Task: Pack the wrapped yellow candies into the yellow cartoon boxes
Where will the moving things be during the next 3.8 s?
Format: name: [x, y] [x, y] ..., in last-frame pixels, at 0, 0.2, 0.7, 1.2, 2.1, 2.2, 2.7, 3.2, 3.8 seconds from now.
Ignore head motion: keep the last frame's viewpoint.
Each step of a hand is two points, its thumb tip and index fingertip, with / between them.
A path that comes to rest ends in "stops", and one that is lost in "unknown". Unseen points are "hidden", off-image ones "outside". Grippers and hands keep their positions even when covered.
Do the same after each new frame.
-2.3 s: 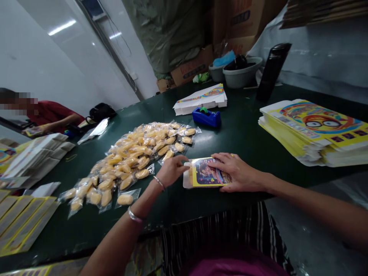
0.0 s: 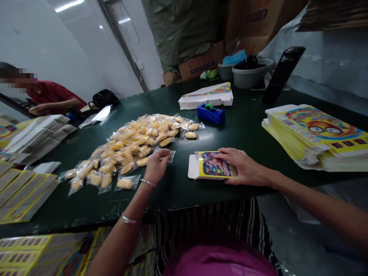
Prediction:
yellow cartoon box: [214, 166] [214, 166] [214, 166] [207, 185] [208, 240] [209, 242] [210, 244] [203, 241] [206, 246]
wrapped yellow candy: [167, 156] [168, 155] [193, 158] hidden hidden hidden hidden hidden hidden
left hand: [176, 156]/[176, 153] [163, 156]/[167, 157] [198, 161]/[200, 155] [200, 171]/[208, 148] [185, 214]/[189, 211] [184, 213]/[185, 211] [185, 219]/[188, 222] [188, 211]/[190, 211] [190, 230]/[196, 220]
right hand: [226, 180]/[215, 157] [226, 180]/[214, 156] [226, 180]/[215, 155] [203, 171]/[195, 157] [217, 209]/[213, 207] [215, 208]/[215, 204] [217, 215]/[217, 220] [208, 207]/[207, 211] [218, 221]/[211, 222]

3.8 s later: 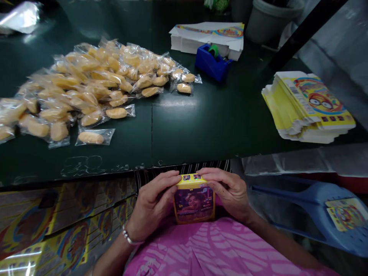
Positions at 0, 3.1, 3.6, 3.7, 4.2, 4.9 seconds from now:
yellow cartoon box: [194, 200] [181, 121] [192, 117] [195, 117] [201, 122] [189, 118]
piece of clear tape: hidden hidden [212, 124] [210, 124] [203, 121] hidden
left hand: [176, 187]/[184, 178] [165, 99]/[159, 91] [187, 126]/[192, 113] [189, 127]/[195, 115] [194, 132]/[200, 122] [188, 131]/[178, 112]
right hand: [207, 178]/[201, 180] [239, 61]/[237, 70] [220, 127]/[217, 136] [215, 129]/[213, 139] [210, 117]/[207, 133] [198, 118]/[195, 130]

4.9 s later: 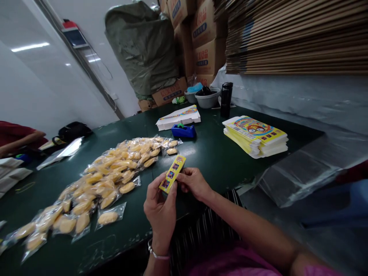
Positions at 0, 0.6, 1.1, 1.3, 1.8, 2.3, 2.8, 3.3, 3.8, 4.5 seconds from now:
yellow cartoon box: [173, 176] [163, 192] [170, 189] [174, 193] [169, 195] [169, 197] [172, 192] [173, 203] [176, 210] [179, 213]
left hand: [174, 183]/[164, 175] [144, 176]/[140, 172] [161, 186]/[162, 179] [164, 186]/[165, 180] [156, 194]/[156, 193] [156, 192]/[155, 192] [159, 198]/[156, 193] [168, 190]/[161, 180] [169, 191]/[169, 181] [170, 196]/[170, 185]
right hand: [175, 175]/[182, 180] [192, 175]/[192, 170] [183, 177]/[182, 164] [182, 175]/[179, 166] [175, 174]/[174, 174] [172, 196]/[174, 174] [176, 177]/[174, 166] [175, 185]/[174, 175] [179, 192]/[175, 182] [181, 193]/[177, 184]

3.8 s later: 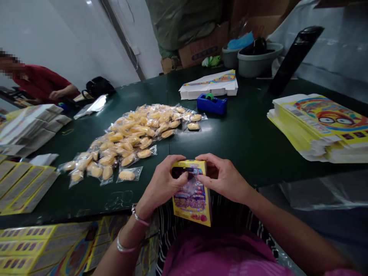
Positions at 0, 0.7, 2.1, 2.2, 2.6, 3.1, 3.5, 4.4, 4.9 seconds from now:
yellow cartoon box: [191, 192] [194, 197] [219, 244] [221, 241] [222, 245] [225, 250] [223, 247] [222, 245] [224, 250]
left hand: [186, 171]/[186, 159] [186, 175]/[187, 164] [189, 203]/[187, 211] [183, 199]/[186, 205] [192, 215]/[198, 209] [191, 213]/[187, 219] [194, 218]/[200, 216] [187, 213]/[197, 211] [198, 217]/[194, 222]
right hand: [197, 176]/[194, 163] [199, 178]/[196, 166] [200, 196]/[194, 190] [202, 197]/[196, 190] [201, 198]/[198, 192] [205, 206]/[198, 197] [203, 202]/[197, 196] [204, 202]/[198, 197] [204, 204]/[197, 199]

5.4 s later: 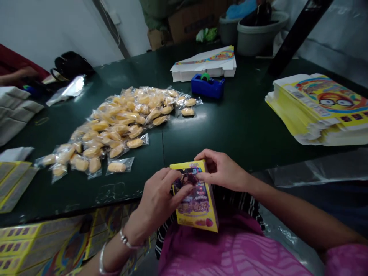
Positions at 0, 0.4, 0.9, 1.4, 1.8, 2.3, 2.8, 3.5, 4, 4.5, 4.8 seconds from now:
yellow cartoon box: [195, 196] [193, 196] [188, 180] [192, 181] [187, 132] stops
piece of clear tape: hidden hidden [170, 151] [161, 110] [164, 100] [191, 103] [207, 96] [220, 73] [220, 74] [222, 74] [224, 74]
left hand: [187, 183]/[181, 181] [183, 176]/[183, 182] [164, 150]/[160, 152] [155, 120]/[154, 123] [162, 109]/[159, 113] [169, 104]/[169, 110] [195, 97]/[198, 97] [216, 77]/[217, 78] [215, 73]/[216, 75] [216, 73]/[218, 79] [214, 73]/[215, 78]
right hand: [196, 176]/[195, 165] [195, 177]/[194, 166] [190, 161]/[183, 152] [191, 161]/[187, 154] [172, 96]/[168, 104] [193, 104]/[192, 108] [211, 97]/[207, 100] [223, 74]/[219, 76] [222, 76]/[223, 79] [222, 80]/[221, 83] [222, 87]/[220, 90]

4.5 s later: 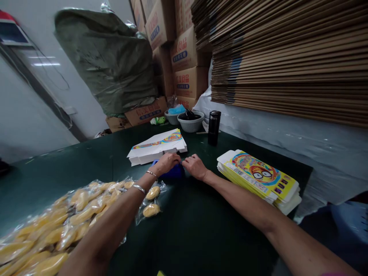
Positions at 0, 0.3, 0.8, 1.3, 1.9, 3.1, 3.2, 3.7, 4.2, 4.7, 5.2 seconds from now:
yellow cartoon box: [160, 274] [160, 274] [160, 274] [160, 274] [160, 274] outside outside outside outside outside outside
piece of clear tape: [183, 163] [185, 164] [188, 166] [188, 186] [184, 249] hidden hidden hidden hidden hidden hidden
left hand: [178, 161]/[181, 164] [175, 161]/[177, 165] [191, 207]/[193, 211] [183, 220]/[184, 223] outside outside outside outside outside outside outside
right hand: [184, 164]/[184, 165] [187, 168]/[186, 171] [187, 164]/[189, 167] [187, 188]/[191, 188] [182, 252]/[186, 244] outside outside outside outside outside outside

